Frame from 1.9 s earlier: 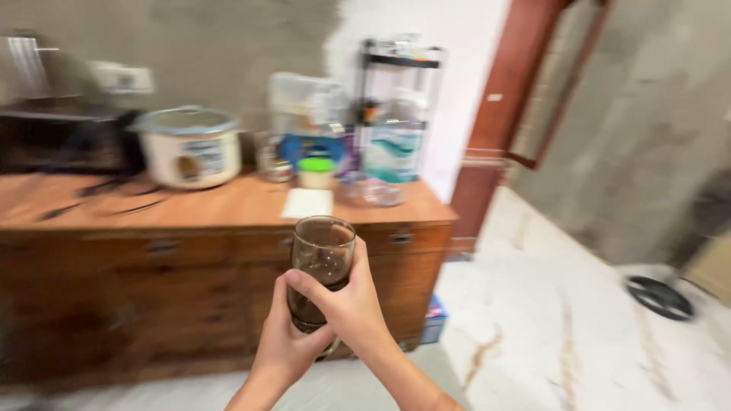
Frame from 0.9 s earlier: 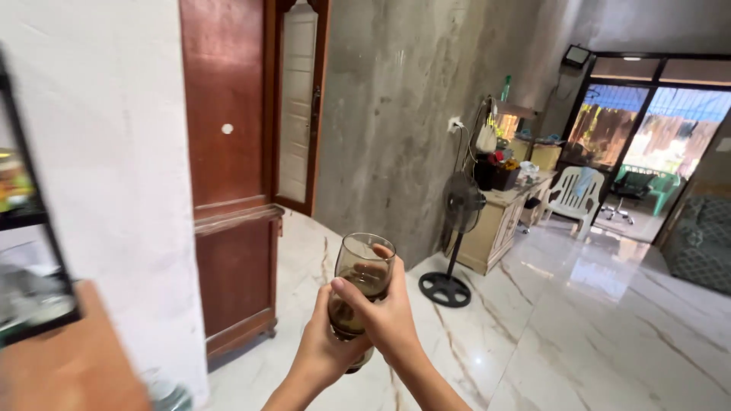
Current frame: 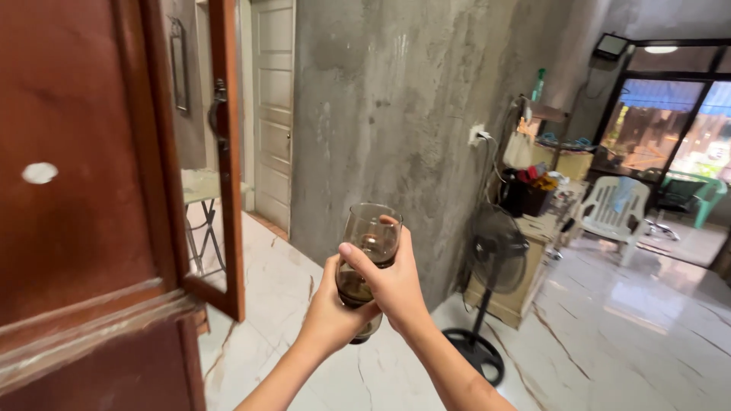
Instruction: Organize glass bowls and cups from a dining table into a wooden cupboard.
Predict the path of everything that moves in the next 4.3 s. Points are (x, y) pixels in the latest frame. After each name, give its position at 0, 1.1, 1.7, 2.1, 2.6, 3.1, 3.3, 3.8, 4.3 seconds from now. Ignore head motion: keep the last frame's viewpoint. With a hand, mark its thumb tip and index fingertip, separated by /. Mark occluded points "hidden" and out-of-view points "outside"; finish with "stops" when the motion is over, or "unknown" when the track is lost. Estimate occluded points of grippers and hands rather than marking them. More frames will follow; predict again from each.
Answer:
smoked glass cup: (372, 235) (309, 153) (252, 140) (211, 149) (180, 171) (169, 191) (172, 198) (176, 192) (160, 157)
smoked glass cup: (359, 282) (307, 171) (254, 154) (214, 161) (186, 180) (176, 198) hidden hidden hidden
smoked glass cup: (361, 328) (313, 188) (262, 166) (222, 171) hidden hidden hidden hidden hidden
left hand: (386, 302)/(355, 256) (320, 177)/(303, 165) (265, 159)/(250, 149) (224, 167)/(209, 159) (195, 186)/(174, 181) (183, 206)/(161, 202) (176, 208)/(162, 209) (177, 196)/(163, 193) (167, 157)/(151, 152)
right hand: (347, 249)/(378, 219) (302, 155)/(309, 147) (249, 144)/(251, 135) (210, 150)/(211, 142) (183, 170)/(181, 162) (172, 187)/(166, 180) (174, 194)/(167, 187) (176, 192)/(169, 187) (161, 162)/(151, 158)

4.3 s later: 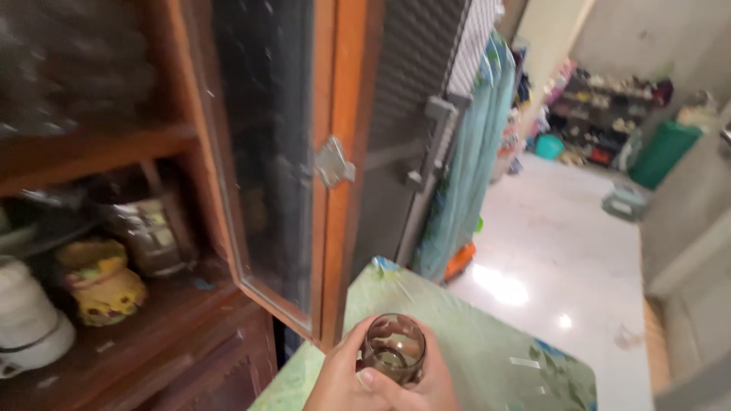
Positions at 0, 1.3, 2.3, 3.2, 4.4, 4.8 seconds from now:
smoked glass cup: (393, 349) outside outside outside hidden hidden

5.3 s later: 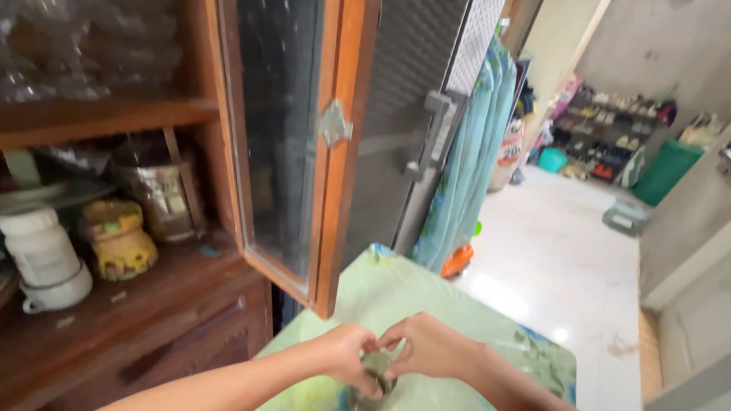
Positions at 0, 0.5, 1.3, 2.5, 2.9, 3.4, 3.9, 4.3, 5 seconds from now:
smoked glass cup: (376, 371) (378, 380) (360, 328) outside outside outside outside outside outside
left hand: (373, 399)/(373, 355) outside/(375, 358) (364, 363)/(350, 289) outside outside outside outside outside outside
right hand: (394, 376)/(382, 350) outside/(375, 353) (355, 379)/(368, 277) outside outside outside outside outside outside

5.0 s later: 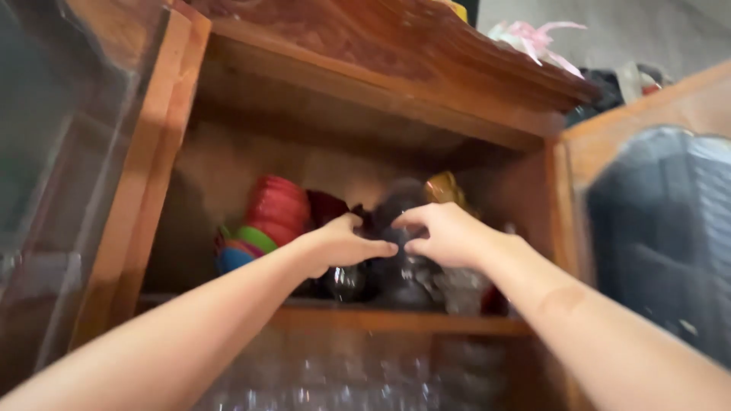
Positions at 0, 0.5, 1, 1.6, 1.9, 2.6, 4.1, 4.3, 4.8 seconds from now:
smoked glass cup: hidden hidden hidden hidden hidden hidden (363, 163) (358, 168) (357, 199)
left hand: (395, 251)/(374, 234) outside/(514, 365) unknown
right hand: (410, 253)/(399, 226) outside/(541, 366) unknown

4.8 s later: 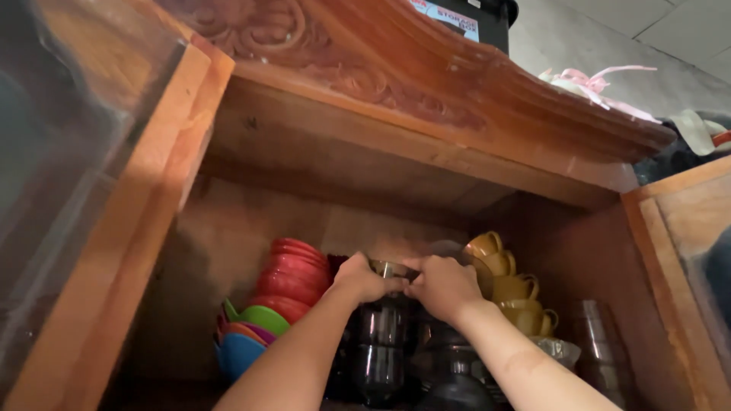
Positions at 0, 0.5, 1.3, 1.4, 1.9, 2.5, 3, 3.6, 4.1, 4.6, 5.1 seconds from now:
smoked glass cup: (388, 283) (390, 290) (397, 294) (399, 293) (398, 298) (402, 272) (402, 272) hidden hidden hidden hidden
left hand: (407, 287)/(376, 273) (407, 293)/(359, 265) (414, 311)/(362, 280) (416, 312)/(362, 283) (416, 304)/(351, 291) (431, 353)/(326, 338) unknown
right hand: (409, 291)/(403, 267) (413, 302)/(406, 277) (472, 296)/(468, 274) (483, 299)/(480, 278) (488, 302)/(497, 296) (453, 388)/(462, 374) unknown

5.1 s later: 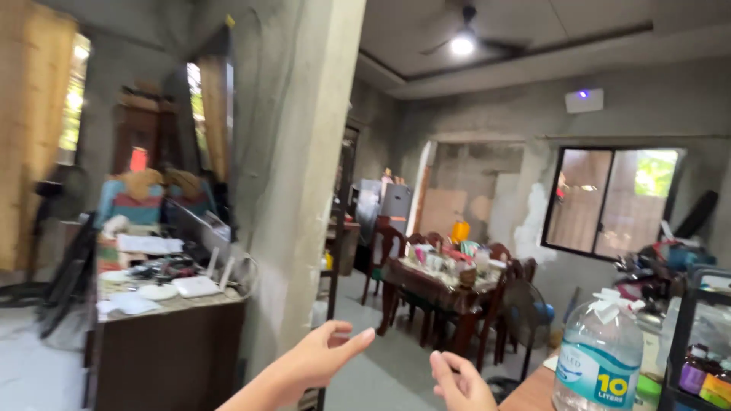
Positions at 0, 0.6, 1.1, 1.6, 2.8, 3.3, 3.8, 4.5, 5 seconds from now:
cream ceramic tea set on a tray: hidden hidden (453, 269) (453, 269) (453, 269) (464, 283) stops
left hand: (369, 330)/(351, 327) (405, 279)/(398, 284) (411, 261)/(410, 268) (419, 260)/(420, 266) (463, 293)/(459, 296) (472, 305)/(459, 303) (469, 295)/(459, 296) (474, 295)/(473, 305) (483, 284)/(486, 296)
right hand: (437, 357)/(441, 354) (462, 319)/(463, 319) (444, 290)/(449, 295) (445, 285)/(451, 288) (475, 280)/(481, 285) (492, 292)/(505, 297) (503, 288)/(501, 300) (500, 292)/(492, 300) (502, 288)/(496, 296)

